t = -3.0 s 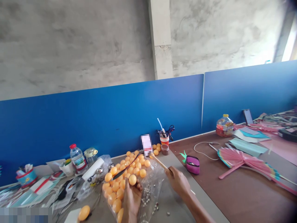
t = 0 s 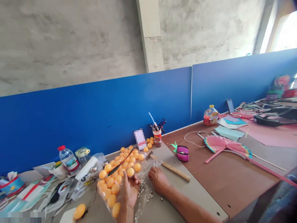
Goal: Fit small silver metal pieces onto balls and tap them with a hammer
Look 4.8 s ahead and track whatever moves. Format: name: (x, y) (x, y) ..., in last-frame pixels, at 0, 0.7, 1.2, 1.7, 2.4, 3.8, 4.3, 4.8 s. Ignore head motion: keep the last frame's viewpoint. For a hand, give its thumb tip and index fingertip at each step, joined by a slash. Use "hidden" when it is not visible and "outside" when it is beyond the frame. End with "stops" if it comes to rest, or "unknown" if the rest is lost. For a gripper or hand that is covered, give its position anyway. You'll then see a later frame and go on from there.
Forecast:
orange ball: (130, 172) (135, 171) (135, 171) (134, 169) (135, 169) hidden (137, 169) (135, 169)
left hand: (127, 169)/(132, 174) (135, 173)/(131, 164) (137, 175)/(130, 163) (135, 173)/(133, 165) (136, 172)/(135, 169) unknown
right hand: (152, 177)/(149, 180) (154, 171)/(153, 171) (155, 171)/(154, 172) (154, 171)/(153, 172) (155, 171)/(154, 172) (154, 172)/(153, 172) (154, 168)/(154, 170) (141, 159)/(143, 162)

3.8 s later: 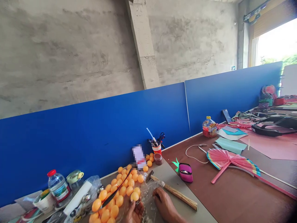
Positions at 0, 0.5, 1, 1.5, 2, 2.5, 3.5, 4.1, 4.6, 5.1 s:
right hand: (157, 199)/(154, 199) (155, 193)/(156, 197) (141, 182)/(143, 186) (142, 189)/(143, 188) (139, 197)/(140, 197) (139, 198)/(140, 198) (139, 197)/(141, 197) (139, 199)/(141, 199) stops

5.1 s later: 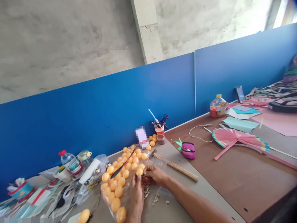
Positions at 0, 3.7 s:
right hand: (142, 175)/(145, 174) (142, 183)/(144, 186)

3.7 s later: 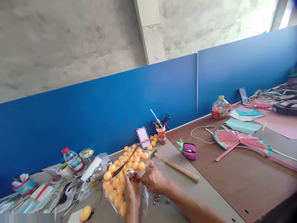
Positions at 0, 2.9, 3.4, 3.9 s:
right hand: (143, 182)/(145, 185) (144, 172)/(146, 172) stops

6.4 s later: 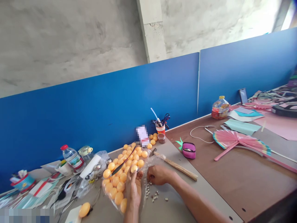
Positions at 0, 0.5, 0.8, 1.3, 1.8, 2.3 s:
right hand: (153, 181)/(150, 184) (151, 188)/(148, 186) (150, 184)/(149, 185) (146, 163)/(149, 163) (146, 164)/(148, 165) (142, 171)/(144, 171)

